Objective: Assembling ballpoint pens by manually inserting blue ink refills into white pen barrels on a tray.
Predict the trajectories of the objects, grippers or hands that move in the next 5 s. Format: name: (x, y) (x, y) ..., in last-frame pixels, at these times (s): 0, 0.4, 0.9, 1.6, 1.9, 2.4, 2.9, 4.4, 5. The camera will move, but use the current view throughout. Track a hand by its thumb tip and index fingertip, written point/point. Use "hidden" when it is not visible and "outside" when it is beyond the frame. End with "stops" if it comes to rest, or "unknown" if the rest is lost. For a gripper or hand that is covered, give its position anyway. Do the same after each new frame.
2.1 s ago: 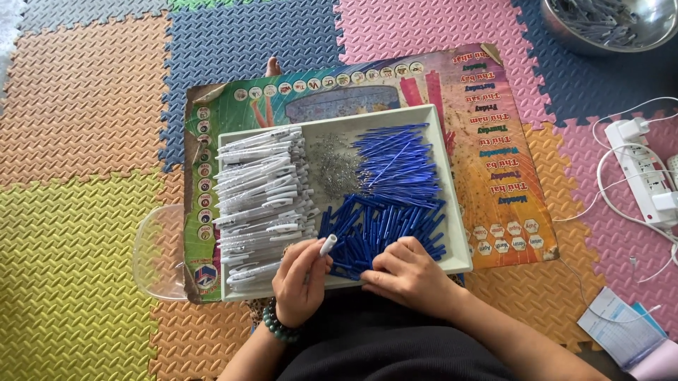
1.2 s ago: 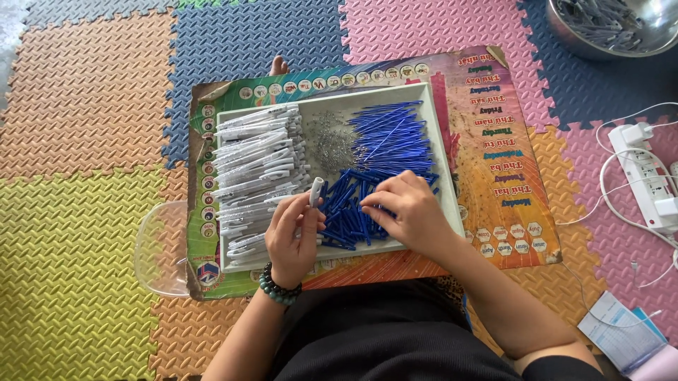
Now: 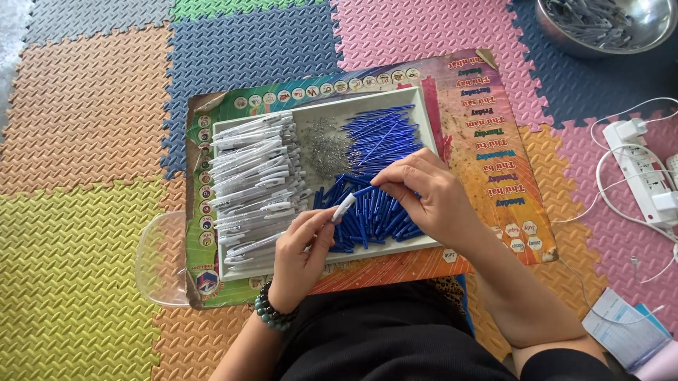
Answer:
white pen barrel: (335, 216) (343, 226) (340, 224) (340, 222) (342, 221) (256, 213) (153, 248) hidden hidden
white pen barrel: hidden hidden hidden hidden hidden hidden hidden (251, 225) (267, 219)
left hand: (328, 224)/(336, 206) (337, 240)/(345, 221) (333, 241)/(341, 222) (333, 239)/(343, 223) (335, 239)/(343, 221) (263, 228)/(258, 205) (153, 265)/(149, 257) (240, 246)/(227, 227) (252, 231)/(244, 226)
right hand: (381, 184)/(373, 182) (382, 196)/(383, 183) (383, 192)/(379, 183) (370, 204)/(364, 199) (368, 207)/(365, 202) (381, 178)/(373, 144) (339, 165)/(334, 160) (338, 167)/(339, 164) (341, 175)/(346, 169)

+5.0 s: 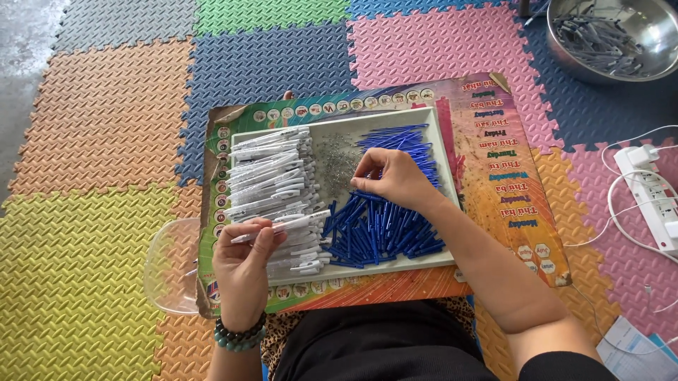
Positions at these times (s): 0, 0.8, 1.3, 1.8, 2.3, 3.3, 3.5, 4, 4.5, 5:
white pen barrel: (281, 225) (309, 219) (326, 221) (359, 222) (359, 216) (374, 228) (368, 231) (364, 226) (365, 224) (372, 227)
short blue pen plunger: hidden hidden hidden hidden hidden hidden hidden hidden (418, 203) (397, 202)
thin blue ink refill: hidden hidden hidden hidden (391, 156) (388, 206) hidden hidden hidden hidden
small metal spring: (353, 182) (354, 194) (363, 196) hidden hidden hidden hidden hidden hidden hidden
left hand: (266, 236)/(258, 231) (288, 232)/(285, 228) (305, 233)/(304, 230) (360, 256)/(359, 231) (359, 243)/(356, 222) (370, 251)/(369, 230) (366, 250)/(363, 233) (363, 248)/(361, 228) (365, 250)/(363, 227) (370, 252)/(366, 231)
right hand: (354, 185)/(359, 180) (364, 188)/(365, 181) (369, 203)/(366, 192) (403, 163)/(397, 155) (401, 156)/(396, 154) (403, 186)/(400, 186) (406, 201)/(382, 200) (424, 199)/(420, 198) (419, 203)/(424, 199) (410, 199)/(407, 196)

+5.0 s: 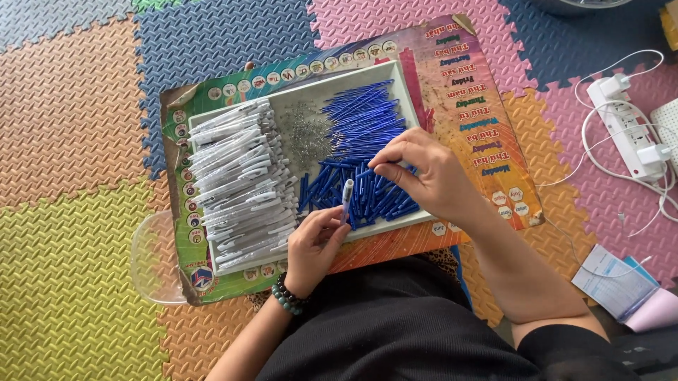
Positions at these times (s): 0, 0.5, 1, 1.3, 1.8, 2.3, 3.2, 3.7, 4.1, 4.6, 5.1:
white pen barrel: (345, 202) (350, 206) (349, 211) (348, 216) (339, 217) (334, 219) hidden hidden hidden hidden hidden
white pen barrel: hidden hidden hidden hidden hidden hidden hidden (268, 238) (274, 238) (329, 208) (338, 209)
short blue pen plunger: (362, 174) (365, 181) (371, 177) (366, 181) (350, 186) (344, 190) hidden hidden hidden hidden hidden
small metal spring: hidden hidden hidden hidden hidden hidden hidden (348, 142) (392, 141) (413, 174) (345, 194)
left hand: (346, 227)/(340, 206) (352, 228)/(345, 206) (351, 238)/(343, 217) (351, 244)/(342, 225) (342, 244)/(335, 225) (338, 249)/(332, 231) (127, 254)/(108, 248) (265, 251)/(263, 243) (268, 243)/(270, 234) (333, 216)/(325, 202) (347, 223)/(339, 209)
right hand: (375, 169)/(372, 166) (369, 175)/(368, 172) (378, 164)/(380, 153) (374, 170)/(375, 163) (353, 183)/(354, 180) (348, 189)/(347, 187) (337, 142)/(342, 141) (348, 150)/(349, 140) (388, 148)/(392, 138) (411, 180)/(415, 175) (351, 198)/(349, 188)

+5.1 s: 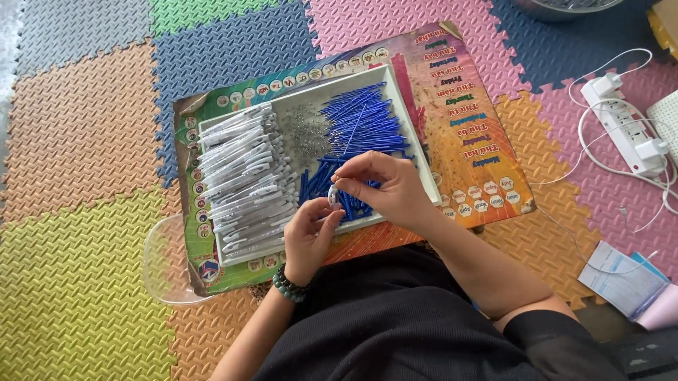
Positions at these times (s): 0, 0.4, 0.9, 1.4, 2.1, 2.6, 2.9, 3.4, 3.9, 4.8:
white pen barrel: (332, 201) (333, 203) (324, 199) (327, 196) (328, 198) (325, 196) (327, 194) (332, 200) (328, 203) (314, 206)
short blue pen plunger: hidden hidden hidden hidden hidden (350, 169) (338, 159) (340, 171) (336, 170) (324, 179)
thin blue ink refill: hidden hidden (352, 129) (329, 110) (314, 163) hidden hidden hidden hidden hidden
left hand: (340, 214)/(332, 201) (340, 213)/(333, 201) (332, 213)/(321, 191) (335, 214)/(327, 195) (334, 212)/(327, 192) (331, 211)/(323, 189) (331, 210)/(322, 186) (333, 214)/(326, 189) (324, 221)/(324, 195) (309, 226)/(310, 206)
right hand: (340, 186)/(337, 176) (337, 193)/(335, 187) (350, 124)/(357, 104) (331, 123)/(338, 61) (323, 160)/(306, 139) (357, 167)/(355, 165) (353, 158)/(352, 153) (354, 160)/(356, 162) (343, 161)/(338, 153) (329, 179)/(327, 176)

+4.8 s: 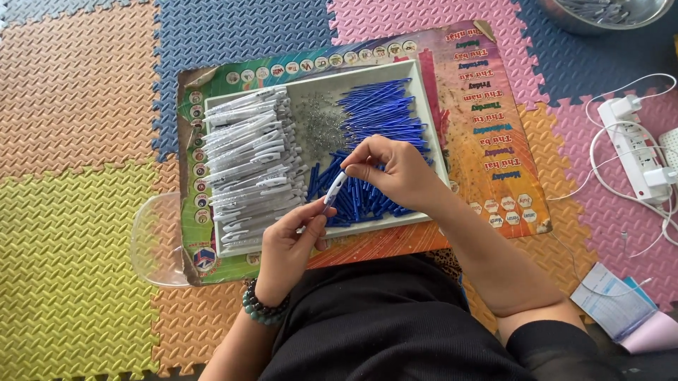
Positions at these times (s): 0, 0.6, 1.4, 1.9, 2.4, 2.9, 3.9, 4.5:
white pen barrel: (331, 198) (304, 189) (151, 241) hidden hidden hidden hidden hidden
white pen barrel: hidden hidden hidden hidden (261, 195) (260, 190) (261, 193) (318, 211)
short blue pen plunger: (344, 171) (319, 164) hidden hidden hidden hidden hidden hidden
small metal spring: hidden hidden hidden (379, 142) (376, 144) (374, 142) (346, 171) (334, 192)
left hand: (323, 218)/(326, 197) (295, 210)/(299, 190) (160, 233)/(144, 222) (272, 220)/(261, 201) (265, 209)/(268, 196) (255, 197)/(257, 188) (268, 195)/(266, 185) (316, 214)/(316, 210)
right hand: (350, 172)/(348, 169) (344, 155)/(339, 147) (352, 147)/(354, 145) (387, 144)/(379, 140) (380, 147)/(375, 144) (374, 142)/(374, 140) (348, 171)/(350, 170) (340, 188)/(340, 187)

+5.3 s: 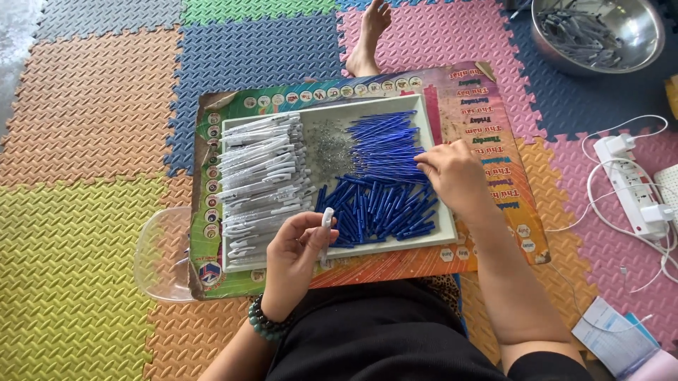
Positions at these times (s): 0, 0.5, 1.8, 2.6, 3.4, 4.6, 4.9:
white pen barrel: (325, 231) (335, 212) (355, 223) (345, 220) (345, 221) (344, 231) (343, 234)
short blue pen plunger: hidden hidden hidden (358, 190) (358, 194) (363, 196) (362, 207)
thin blue ink refill: (398, 162) (394, 163) (390, 176) hidden hidden hidden hidden
left hand: (322, 228)/(325, 215) (330, 220)/(334, 198) (348, 233)/(355, 210) (343, 234)/(346, 211) (346, 234)/(347, 210) (346, 247)/(344, 211) (345, 248)/(348, 214)
right hand: (416, 162)/(418, 161) (416, 167)/(418, 162) (415, 147)/(421, 139) (365, 190)/(365, 185) (367, 191)/(361, 186) (379, 195)/(377, 195) (375, 207)/(371, 206)

